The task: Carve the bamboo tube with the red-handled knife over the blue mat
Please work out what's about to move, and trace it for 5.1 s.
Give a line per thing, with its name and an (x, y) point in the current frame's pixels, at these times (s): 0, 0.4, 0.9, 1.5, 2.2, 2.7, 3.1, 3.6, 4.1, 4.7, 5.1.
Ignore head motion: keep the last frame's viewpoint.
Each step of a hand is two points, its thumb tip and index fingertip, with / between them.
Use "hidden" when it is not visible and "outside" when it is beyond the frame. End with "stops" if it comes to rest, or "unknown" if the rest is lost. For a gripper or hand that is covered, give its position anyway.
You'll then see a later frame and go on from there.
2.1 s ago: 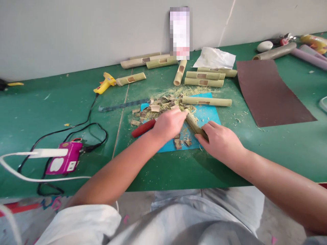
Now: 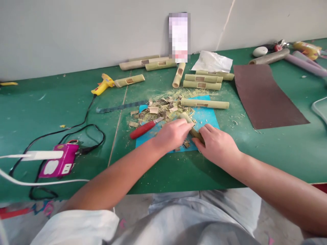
left hand: (189, 124)/(190, 121) (187, 122)/(188, 122) (188, 124)/(189, 123) (187, 123)/(188, 124) (187, 126)/(190, 123) (188, 127)/(190, 125) (188, 125)/(189, 122) (182, 116)/(184, 115) (185, 119)/(187, 118) (187, 120)/(187, 120) (188, 124)/(190, 122)
right hand: (196, 137)/(202, 138) (196, 137)/(201, 138) (195, 138)/(201, 139) (196, 137)/(201, 139) (195, 138)/(200, 139) (195, 137)/(201, 139) (198, 135)/(204, 139) (198, 135)/(201, 137) (197, 135)/(193, 125) stops

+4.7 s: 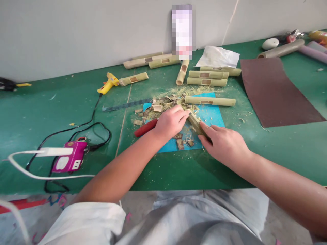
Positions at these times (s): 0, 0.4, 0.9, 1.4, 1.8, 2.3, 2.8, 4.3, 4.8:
left hand: (191, 119)/(191, 119) (192, 123)/(194, 122) (193, 125)/(194, 123) (194, 123)/(194, 122) (186, 114)/(188, 114) (184, 109)/(186, 110) (185, 111)/(188, 110) (188, 121)/(192, 119) (189, 122)/(194, 122)
right hand: (202, 136)/(200, 124) (202, 137)/(200, 125) (202, 136)/(200, 124) (202, 136)/(201, 126) (202, 136)/(201, 126) (202, 136)/(200, 126) (201, 135)/(200, 127) (203, 136)/(201, 130) (203, 135)/(201, 131)

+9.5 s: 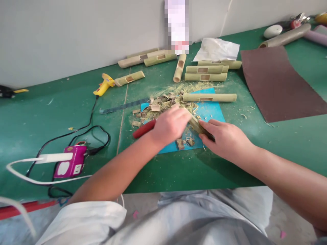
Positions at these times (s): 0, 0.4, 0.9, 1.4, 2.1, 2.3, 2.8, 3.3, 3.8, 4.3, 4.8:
small folded piece of sandpaper: hidden hidden hidden (174, 110) (176, 111) (177, 111) (178, 111) (177, 117) (175, 120) hidden hidden
left hand: (190, 119)/(190, 121) (191, 125)/(193, 126) (190, 123)/(192, 124) (184, 109)/(188, 108) (183, 112)/(184, 111) (181, 112)/(186, 104) (183, 113)/(186, 108) (187, 115)/(190, 115) (183, 116)/(188, 115) (186, 118)/(190, 118) (189, 122)/(192, 122)

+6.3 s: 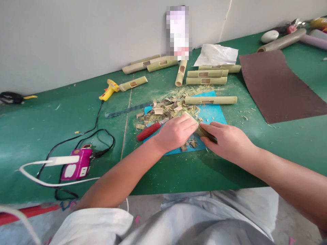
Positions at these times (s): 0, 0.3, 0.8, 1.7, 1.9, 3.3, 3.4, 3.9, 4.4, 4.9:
left hand: (191, 125)/(194, 124) (195, 129)/(196, 127) (191, 125)/(193, 120) (191, 120)/(192, 118) (198, 128)/(199, 126) (196, 125)/(194, 127) (198, 129)/(197, 130) (194, 122)/(194, 122) (187, 115)/(188, 115) (194, 124)/(194, 125)
right hand: (204, 136)/(202, 132) (204, 137)/(202, 131) (208, 140)/(203, 134) (205, 137)/(200, 126) (206, 137)/(201, 130) (206, 138)/(206, 137) (206, 138)/(206, 137) (205, 139)/(205, 137) (205, 143)/(206, 139) (207, 143)/(209, 143)

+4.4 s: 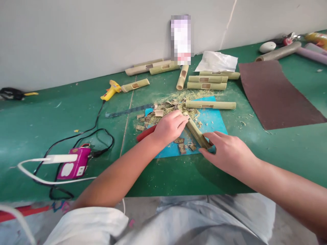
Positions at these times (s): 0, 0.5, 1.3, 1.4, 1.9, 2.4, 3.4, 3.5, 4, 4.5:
left hand: (187, 118)/(189, 118) (194, 128)/(194, 128) (193, 127)/(191, 129) (196, 133)/(197, 132) (194, 131)/(194, 130) (193, 129)/(192, 129) (185, 116)/(187, 114) (189, 121)/(190, 119) (191, 124)/(190, 126) (191, 124)/(191, 123)
right hand: (204, 146)/(206, 142) (206, 146)/(208, 147) (206, 146)/(209, 147) (207, 146)/(209, 148) (207, 146)/(209, 147) stops

